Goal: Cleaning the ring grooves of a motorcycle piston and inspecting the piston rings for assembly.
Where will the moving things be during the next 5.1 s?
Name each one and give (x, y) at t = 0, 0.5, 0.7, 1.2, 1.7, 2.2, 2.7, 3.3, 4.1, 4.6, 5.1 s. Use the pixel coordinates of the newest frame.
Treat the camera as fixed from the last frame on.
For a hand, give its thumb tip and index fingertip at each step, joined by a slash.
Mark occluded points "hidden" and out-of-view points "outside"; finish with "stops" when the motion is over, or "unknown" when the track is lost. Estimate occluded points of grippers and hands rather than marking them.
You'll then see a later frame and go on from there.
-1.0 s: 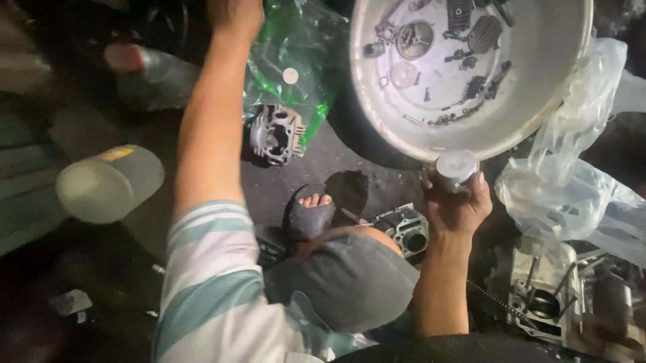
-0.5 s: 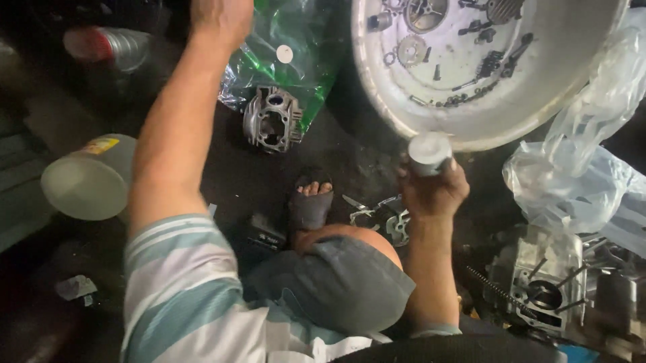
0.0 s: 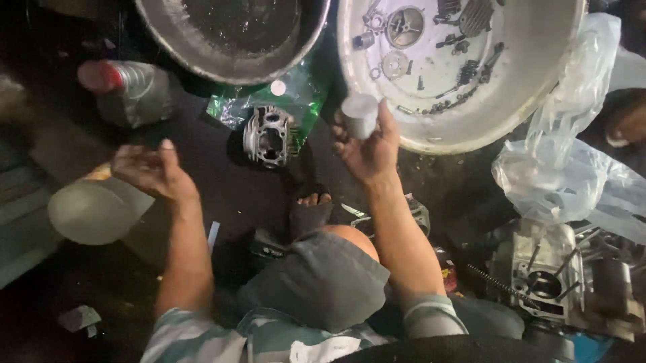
silver motorcycle piston: (359, 115) (303, 67) (285, 54) (268, 31) (271, 33) (272, 30) (272, 39) outside (320, 4) (397, 42) (534, 249)
clear plastic bottle with red cap: (131, 91) (121, 58) (123, 68) (75, 4) (76, 6) (77, 15) (87, 28) (144, 128) (157, 128) stops
left hand: (173, 137)/(134, 139) (161, 91)/(107, 87) (145, 91)/(94, 54) (121, 18)/outside (125, 11)/outside (124, 23)/(142, 2) (118, 41)/(141, 16) (167, 146)/(150, 140) (234, 301)/(211, 286) unknown
right hand: (384, 100)/(348, 95) (309, 70)/(300, 43) (282, 41)/(277, 36) (272, 9)/outside (274, 6)/(253, 8) (275, 18)/(262, 8) (280, 19)/(259, 17) outside outside (430, 16)/(388, 22) (562, 223)/(535, 226)

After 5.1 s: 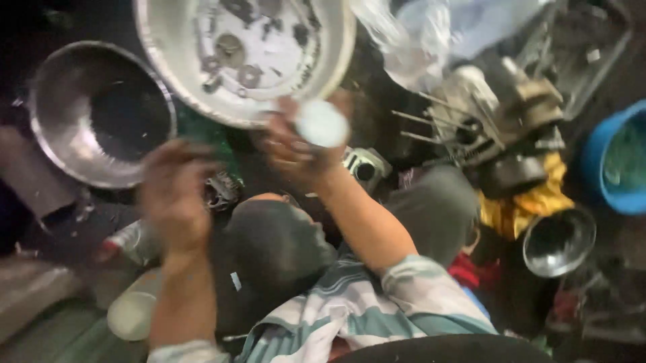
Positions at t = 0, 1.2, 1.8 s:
silver motorcycle piston: (320, 125) (375, 140) (363, 122)
thin piston ring: hidden (328, 127) (311, 106)
left hand: (163, 210)/(187, 152) (310, 128)/(309, 130) (291, 112)/(284, 101)
right hand: (325, 92)/(287, 114) (402, 103)/(352, 132) (389, 86)/(337, 116)

